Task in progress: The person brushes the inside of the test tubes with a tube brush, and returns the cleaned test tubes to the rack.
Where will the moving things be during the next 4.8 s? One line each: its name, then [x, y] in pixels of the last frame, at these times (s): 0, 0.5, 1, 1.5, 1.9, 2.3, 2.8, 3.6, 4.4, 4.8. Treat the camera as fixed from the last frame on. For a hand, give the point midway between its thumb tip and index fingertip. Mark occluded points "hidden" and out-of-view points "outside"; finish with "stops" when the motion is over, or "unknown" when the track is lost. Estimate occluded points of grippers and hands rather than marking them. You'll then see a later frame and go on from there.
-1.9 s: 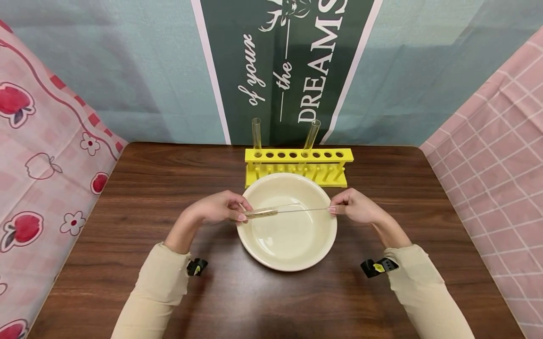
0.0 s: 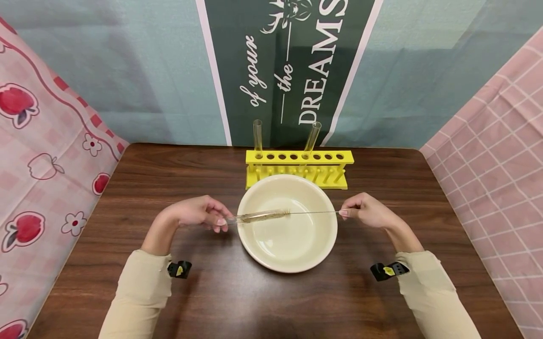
wire test tube brush: [290, 213] [292, 212] [294, 212] [296, 211] [308, 209] stops
clear glass test tube: [236, 219] [230, 219] [225, 220] [217, 222] [203, 221] [188, 217] [197, 207] [219, 177] [255, 142] [270, 134]
left hand: [230, 224] [225, 224] [220, 225] [212, 225] [200, 224] [186, 221] [194, 212] [221, 186] [257, 153] [274, 147]
right hand: [350, 218] [351, 218] [353, 217] [356, 218] [366, 217] [372, 219] [370, 221] stops

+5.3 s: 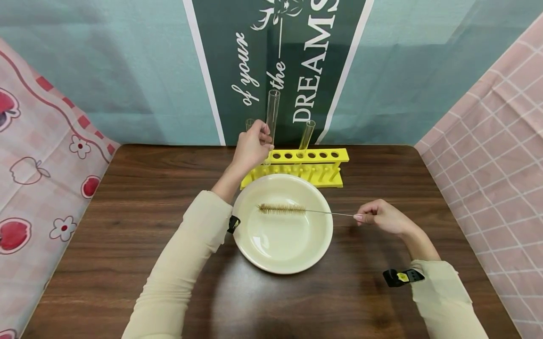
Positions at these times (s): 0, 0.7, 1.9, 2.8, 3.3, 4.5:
clear glass test tube: [271, 126] [275, 120] [275, 141] [275, 145] [271, 139] [271, 139]
left hand: [275, 139] [283, 132] [282, 149] [283, 152] [279, 158] [307, 147]

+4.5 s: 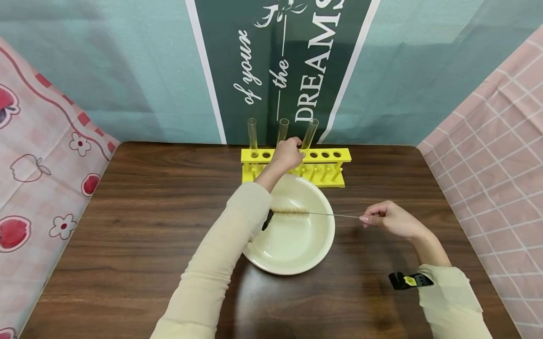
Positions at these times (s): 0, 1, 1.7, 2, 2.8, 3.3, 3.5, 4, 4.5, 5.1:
clear glass test tube: [306, 145] [306, 144] [309, 144] [313, 137] [310, 128] [268, 140] [251, 148] [228, 180] [220, 201] [221, 205]
left hand: [309, 147] [312, 148] [315, 146] [319, 139] [316, 135] [276, 146] [259, 154] [236, 183] [225, 202] [224, 209]

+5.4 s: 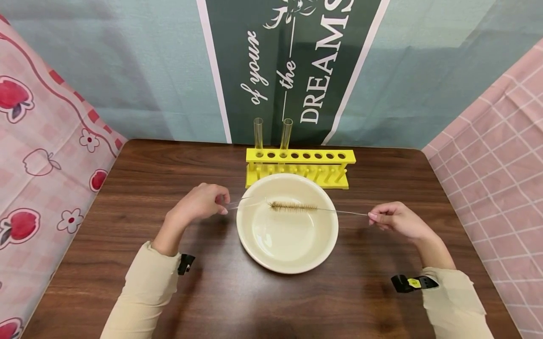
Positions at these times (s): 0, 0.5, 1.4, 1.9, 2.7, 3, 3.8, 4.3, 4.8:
wire test tube brush: [317, 208] [320, 204] [318, 206] [318, 205] [317, 208] [316, 209] [305, 206] [301, 202] [294, 201]
clear glass test tube: [227, 206] [227, 207] [229, 207] [229, 208] [230, 208] [231, 208] [232, 206] [233, 203] [238, 202]
left hand: [231, 210] [233, 210] [236, 213] [237, 214] [237, 215] [239, 216] [239, 211] [240, 207] [245, 203]
right hand: [379, 222] [382, 219] [379, 219] [378, 218] [378, 218] [377, 217] [365, 214] [361, 211] [352, 209]

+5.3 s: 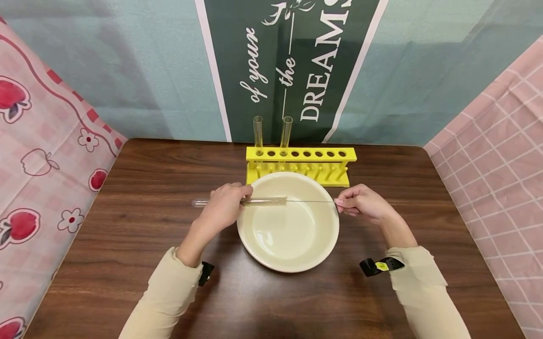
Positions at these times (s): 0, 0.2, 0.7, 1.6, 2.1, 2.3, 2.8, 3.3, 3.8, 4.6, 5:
wire test tube brush: [287, 201] [281, 203] [272, 205] [263, 208] [259, 208] [260, 208] [263, 208] [269, 206] [273, 205] [287, 205] [290, 204]
clear glass test tube: [241, 202] [245, 203] [254, 204] [259, 208] [258, 207] [257, 206] [257, 207] [258, 206] [257, 206] [247, 207] [242, 208]
left hand: [247, 205] [253, 207] [260, 208] [266, 212] [265, 214] [265, 212] [264, 213] [266, 211] [264, 210] [252, 212] [248, 213]
right hand: [345, 208] [339, 210] [331, 212] [319, 216] [316, 216] [317, 215] [321, 216] [327, 213] [331, 212] [347, 212] [350, 212]

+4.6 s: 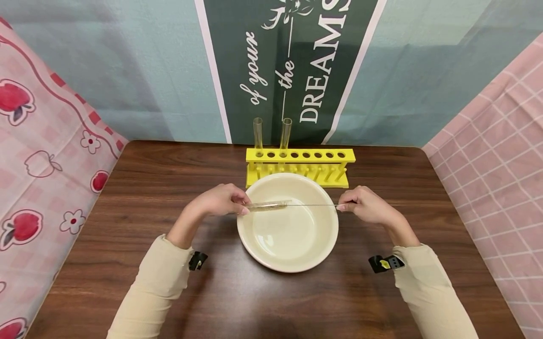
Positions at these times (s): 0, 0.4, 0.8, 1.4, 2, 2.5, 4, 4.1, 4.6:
wire test tube brush: [287, 205] [289, 205] [299, 205] [303, 204] [306, 205] [313, 206] [311, 206] stops
clear glass test tube: [247, 207] [242, 209] [236, 208] [231, 208] [226, 210] [221, 211] [225, 210] stops
left hand: [252, 213] [248, 213] [240, 213] [235, 214] [230, 214] [224, 215] [229, 213] stops
right hand: [346, 212] [348, 212] [357, 212] [362, 213] [365, 215] [372, 218] [370, 215] stops

